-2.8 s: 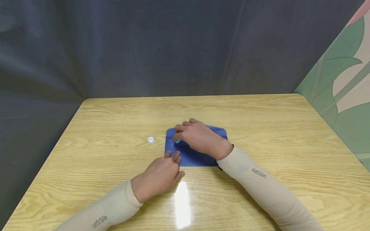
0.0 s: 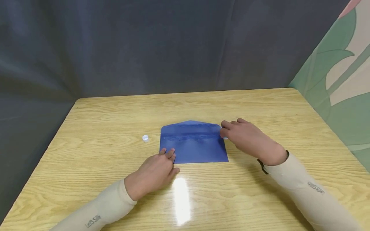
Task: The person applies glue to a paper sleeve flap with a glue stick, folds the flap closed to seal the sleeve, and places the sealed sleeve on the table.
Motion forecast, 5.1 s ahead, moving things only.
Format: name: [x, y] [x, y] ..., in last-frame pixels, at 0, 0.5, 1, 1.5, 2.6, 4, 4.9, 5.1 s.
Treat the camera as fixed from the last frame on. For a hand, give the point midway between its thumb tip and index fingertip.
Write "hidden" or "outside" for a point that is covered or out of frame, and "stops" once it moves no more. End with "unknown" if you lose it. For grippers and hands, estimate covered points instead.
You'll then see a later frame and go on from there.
green and white glue stick: hidden [224, 137] [213, 146] [210, 145] [195, 162] [192, 156] stops
left hand: [180, 163] [180, 163] [181, 164] [183, 158] [195, 164] [192, 159] stops
right hand: [233, 135] [228, 138] [215, 146] [213, 147] [199, 165] [206, 158] stops

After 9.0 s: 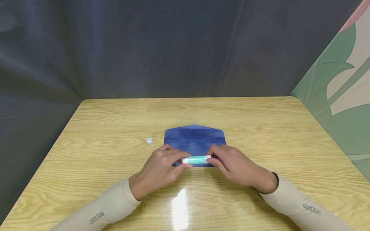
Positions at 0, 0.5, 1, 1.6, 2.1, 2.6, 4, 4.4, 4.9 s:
green and white glue stick: [197, 160] [196, 159] [196, 160] [196, 160] [198, 166] [202, 168] [208, 168] [212, 166] [212, 167]
left hand: [195, 163] [195, 162] [195, 162] [195, 163] [198, 167] [201, 170] [180, 139] stops
right hand: [212, 160] [211, 161] [212, 164] [206, 162] [203, 169] [206, 172] [210, 171] [215, 169] [214, 170]

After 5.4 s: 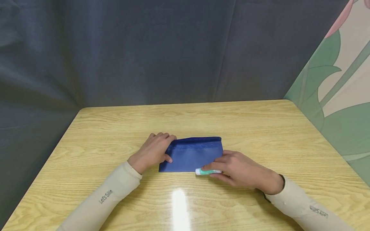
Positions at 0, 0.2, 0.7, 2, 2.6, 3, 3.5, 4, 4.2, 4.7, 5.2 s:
left hand: [179, 150] [179, 149] [179, 150] [179, 154] [182, 155] [183, 158] [184, 158] [185, 159] [185, 157] [188, 158] [189, 159]

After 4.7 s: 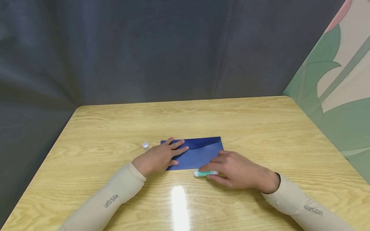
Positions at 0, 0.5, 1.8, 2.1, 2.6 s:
left hand: [187, 156] [189, 157] [201, 157] [204, 153] [205, 153]

